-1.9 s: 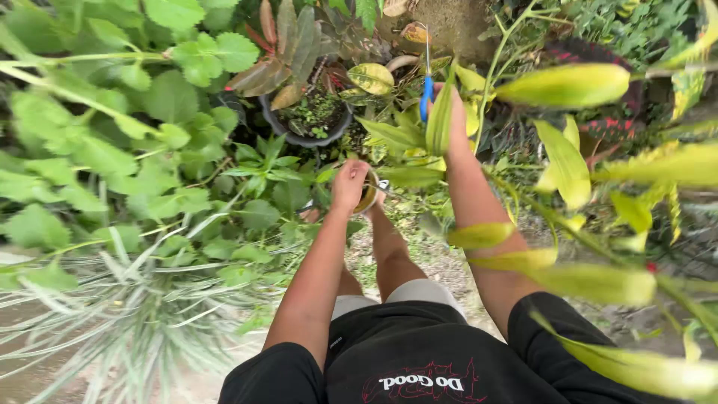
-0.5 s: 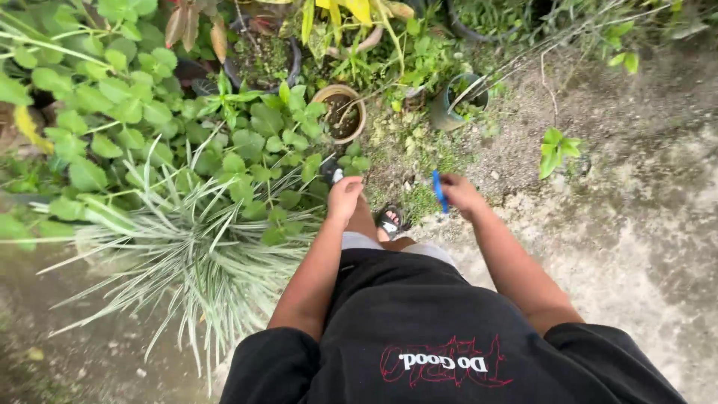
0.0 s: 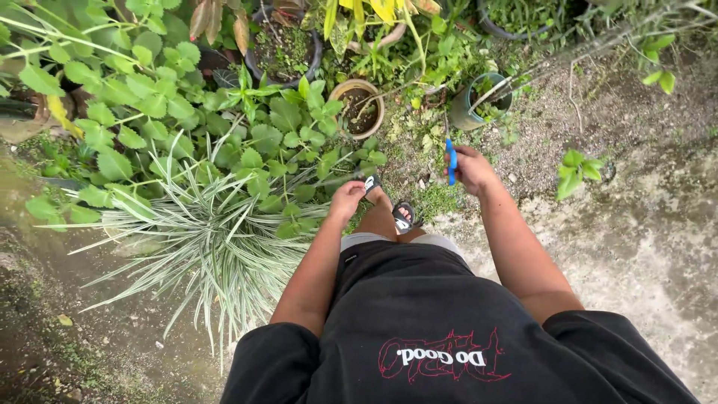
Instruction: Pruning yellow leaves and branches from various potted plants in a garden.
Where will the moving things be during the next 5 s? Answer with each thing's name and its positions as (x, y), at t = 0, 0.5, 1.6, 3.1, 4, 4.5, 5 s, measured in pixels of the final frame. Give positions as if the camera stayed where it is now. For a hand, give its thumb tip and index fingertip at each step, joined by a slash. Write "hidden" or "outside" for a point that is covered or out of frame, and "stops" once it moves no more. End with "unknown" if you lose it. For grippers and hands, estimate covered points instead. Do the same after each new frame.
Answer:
blue-handled scissors: (450, 157) (456, 104) (479, 66) (470, 73) (464, 54) (405, 81) (335, 102)
left hand: (365, 190)/(365, 185) (359, 146)/(360, 140) (389, 27)/(381, 33) (369, 28)/(371, 31) (400, 44)/(397, 41) (393, 48)/(400, 58) (321, 87)/(331, 95)
right hand: (451, 154)/(447, 146) (454, 101)/(453, 98) (478, 61)/(476, 65) (469, 69)/(466, 71) (464, 50)/(460, 50) (405, 77)/(399, 74) (330, 101)/(327, 97)

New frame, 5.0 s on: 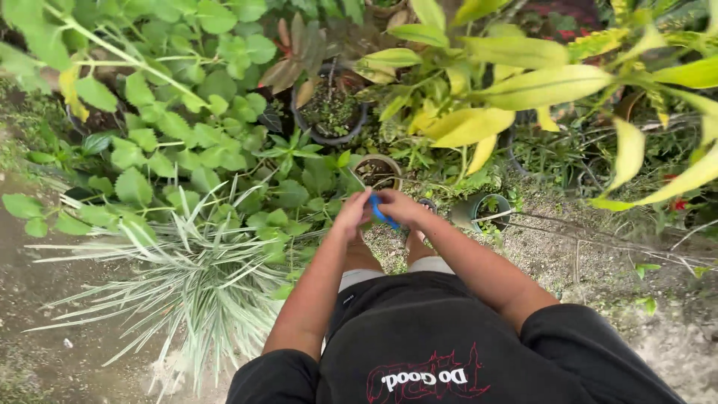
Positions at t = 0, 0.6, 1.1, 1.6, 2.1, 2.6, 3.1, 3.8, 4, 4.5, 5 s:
blue-handled scissors: (378, 209) (438, 215) (484, 290) (545, 268) (643, 178) (698, 107) outside outside outside outside outside
left hand: (369, 189)/(373, 194) (365, 204)/(366, 205) (403, 259)/(408, 253) (430, 269)/(436, 263) (485, 195)/(487, 188) (526, 189)/(525, 181) (661, 107)/(671, 97) outside outside outside outside
right hand: (375, 209)/(371, 199) (438, 217)/(437, 204) (482, 295)/(480, 280) (545, 273)/(543, 260) (646, 179)/(641, 172) (703, 109)/(695, 98) outside outside outside outside outside

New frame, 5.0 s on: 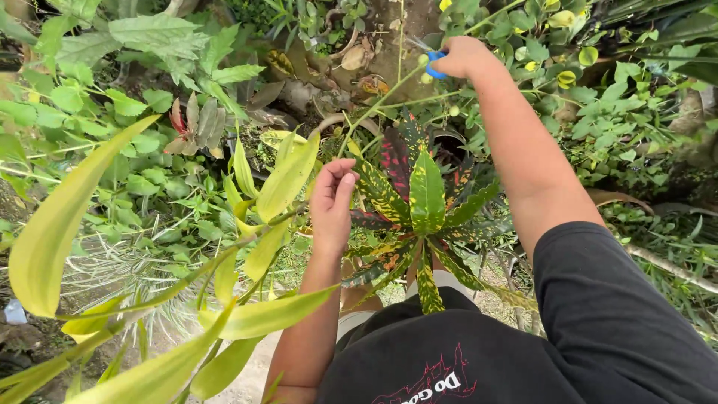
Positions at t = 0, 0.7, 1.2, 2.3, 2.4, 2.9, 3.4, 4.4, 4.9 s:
blue-handled scissors: (432, 58) (431, 43) (420, 65) (400, 49) (399, 49) (426, 35) (422, 29) (395, 97) (397, 93)
left hand: (349, 178)/(351, 165) (353, 177)/(354, 164) (353, 173)/(356, 161) (351, 172)/(353, 159) (351, 172)/(353, 159) (356, 161)/(356, 148) (352, 160)/(355, 146) stops
right hand: (434, 69)/(443, 57) (427, 52)/(435, 39) (419, 78)/(427, 61) (392, 37)/(393, 43) (390, 41)/(394, 44) (421, 54)/(441, 26) (420, 38)/(428, 24) (385, 92)/(395, 92) (385, 84)/(397, 86)

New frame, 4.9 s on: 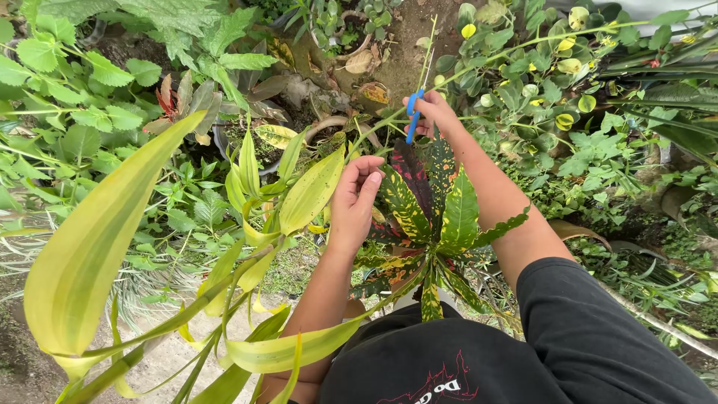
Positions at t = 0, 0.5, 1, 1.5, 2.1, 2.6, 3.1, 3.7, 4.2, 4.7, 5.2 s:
blue-handled scissors: (415, 108) (412, 100) (410, 99) (406, 102) (399, 96) (399, 89) (405, 97) (519, 57) (531, 46) (502, 78) (479, 108)
left hand: (377, 176)/(380, 162) (376, 177)/(379, 164) (376, 176)/(379, 163) (374, 174)/(377, 161) (368, 174)/(372, 163) (370, 174)/(373, 163) (383, 172)/(386, 159) (424, 153)/(429, 141) (416, 152)/(422, 139) (421, 159)/(426, 148) (437, 160)/(442, 147)
right hand: (407, 97)/(415, 101) (402, 97)/(414, 97) (399, 98)/(412, 95) (394, 98)/(408, 94) (390, 90)/(404, 94) (395, 72)/(406, 83) (394, 96)/(405, 95) (532, 63)/(543, 43) (523, 66)/(543, 44) (498, 97)/(518, 76) (478, 128)/(492, 100)

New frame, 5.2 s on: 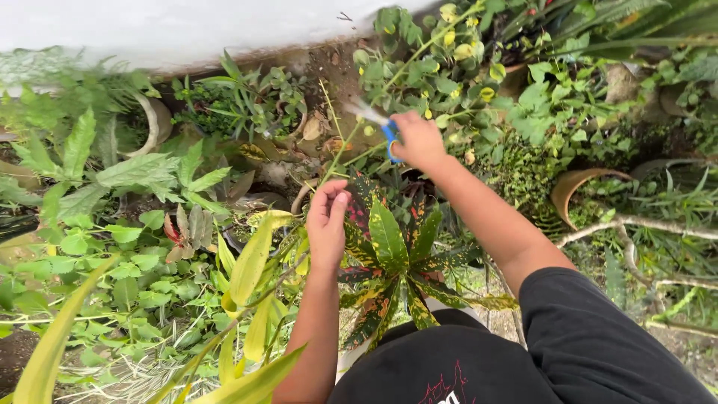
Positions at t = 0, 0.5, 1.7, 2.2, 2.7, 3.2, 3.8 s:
blue-handled scissors: (387, 130) (496, 135) (454, 201) (449, 193) (467, 194) (434, 184) (423, 181)
yellow-speckled croton plant: (401, 267) (402, 283) (396, 328) (392, 323) (393, 326) (397, 326) (399, 325)
left hand: (343, 196)/(344, 184) (402, 226)/(401, 209) (421, 284)/(411, 275) (419, 285)/(410, 277) (420, 285)/(411, 278) (420, 286)/(410, 279) (415, 279)/(407, 275)
right hand: (396, 145)/(394, 119) (485, 140)/(492, 129) (458, 190)/(447, 195) (455, 183)/(444, 188) (461, 192)/(467, 185) (432, 193)/(436, 179) (429, 185)/(431, 174)

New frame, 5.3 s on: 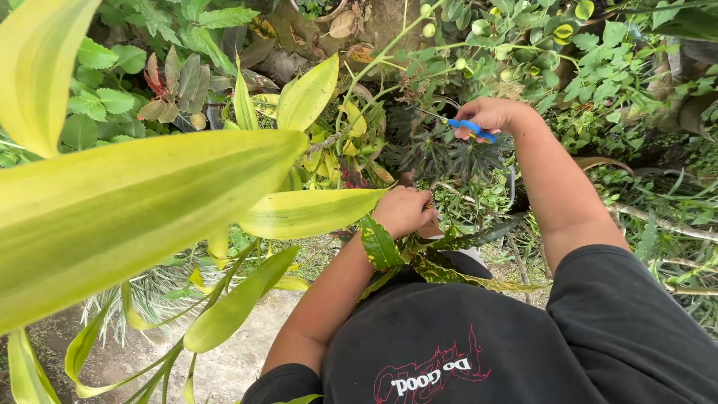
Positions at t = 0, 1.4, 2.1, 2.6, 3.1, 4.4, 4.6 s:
blue-handled scissors: (462, 126) (455, 119) (439, 104) (464, 88) (440, 77) (432, 111) (426, 68)
right hand: (456, 136)/(457, 133) (456, 135)/(456, 115) (444, 113)/(438, 100) (470, 100)/(467, 77) (446, 84)/(442, 65) (440, 117)/(434, 103) (436, 75)/(434, 56)

